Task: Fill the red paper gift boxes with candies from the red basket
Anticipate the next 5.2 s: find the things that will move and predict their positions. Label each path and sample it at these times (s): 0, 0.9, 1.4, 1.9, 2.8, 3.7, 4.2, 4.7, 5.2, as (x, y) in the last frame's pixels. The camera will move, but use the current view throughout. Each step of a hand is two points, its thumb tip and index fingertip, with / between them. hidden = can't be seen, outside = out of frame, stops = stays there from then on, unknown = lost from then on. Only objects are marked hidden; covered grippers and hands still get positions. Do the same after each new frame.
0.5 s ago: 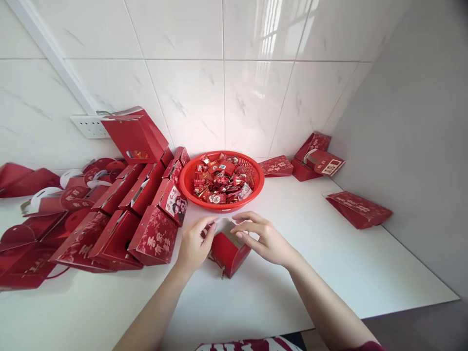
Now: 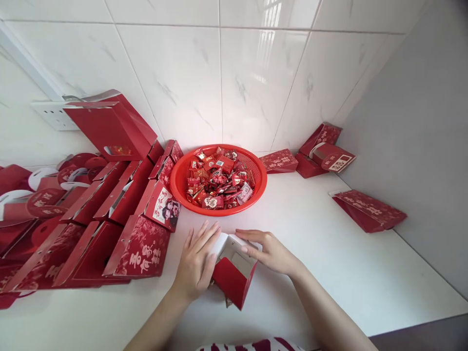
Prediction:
red gift box with rope handle: (233, 273) (224, 255) (225, 250) (226, 248) stops
left hand: (213, 253)/(223, 230) (207, 253)/(216, 235) (212, 243)/(214, 223) (211, 247)/(216, 225) unknown
right hand: (242, 249)/(233, 238) (250, 248)/(254, 258) (238, 240)/(243, 258) (241, 258)/(235, 256) (230, 275)/(242, 217) (259, 236)/(247, 221) (221, 207)/(232, 216) unknown

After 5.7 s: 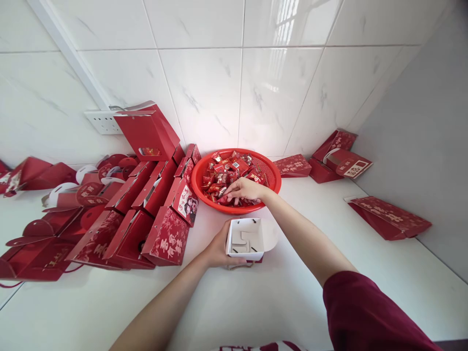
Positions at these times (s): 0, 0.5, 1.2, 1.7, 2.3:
red and gold candy packet: (225, 197) (243, 217) (254, 222) (265, 225) (240, 235)
left hand: (246, 265)/(242, 222) (247, 259)/(242, 220) (248, 259)/(241, 221) (247, 264)/(233, 223) (244, 253)/(236, 217)
right hand: (228, 197)/(225, 198) (250, 215)/(252, 221) (268, 226)/(262, 209) (275, 220)/(268, 224) (245, 201)/(237, 204)

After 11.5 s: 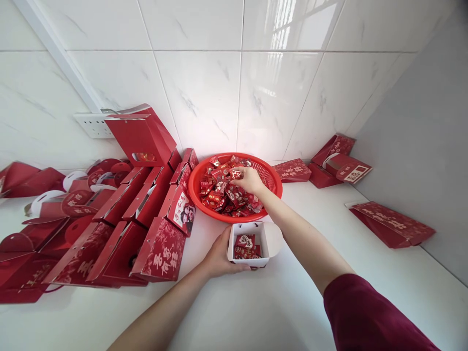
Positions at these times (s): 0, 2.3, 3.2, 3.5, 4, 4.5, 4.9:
red gift box with rope handle: hidden (249, 248) (258, 275) (254, 273) (248, 275) (246, 270) (237, 275)
handful of red and pink wrapped candies: (237, 175) (258, 239) (256, 272) hidden hidden hidden hidden
right hand: (231, 182)/(230, 172) (255, 245)/(243, 242) (293, 321)/(256, 257) (265, 265)/(253, 240) (270, 288)/(251, 261) (257, 287)/(246, 247) (237, 300)/(236, 255)

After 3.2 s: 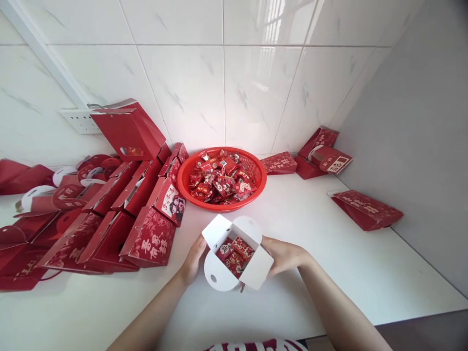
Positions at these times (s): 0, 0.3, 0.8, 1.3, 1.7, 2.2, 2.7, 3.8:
red gift box with rope handle: (235, 255) (231, 253) (226, 255) (225, 251) (216, 256) (158, 306) (15, 343) (18, 296)
left hand: (204, 237)/(218, 224) (205, 263)/(228, 238) (207, 248)/(224, 241) (217, 241)/(222, 223) (213, 261)/(220, 234) (170, 311)/(167, 275) (37, 309)/(19, 294) (45, 271)/(59, 254)
right hand: (264, 291)/(237, 242) (243, 247)/(235, 227) (245, 265)/(231, 244) (236, 266)/(227, 233) (219, 279)/(218, 240) (223, 292)/(210, 269) (224, 285)/(212, 275) (225, 281)/(214, 278)

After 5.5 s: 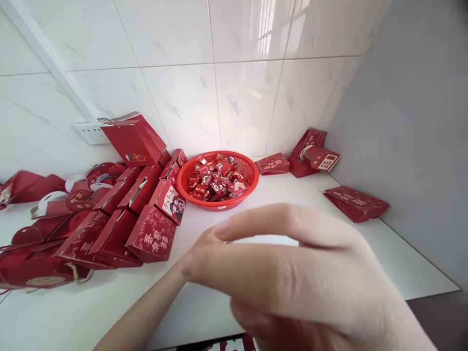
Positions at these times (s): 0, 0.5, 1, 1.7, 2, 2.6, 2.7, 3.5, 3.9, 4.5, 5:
tapered red gift box with gold lettering: (356, 204) (356, 204) (356, 204) (353, 198) (296, 213) (222, 229) (216, 229) (218, 227) (222, 226) (220, 219) (224, 222)

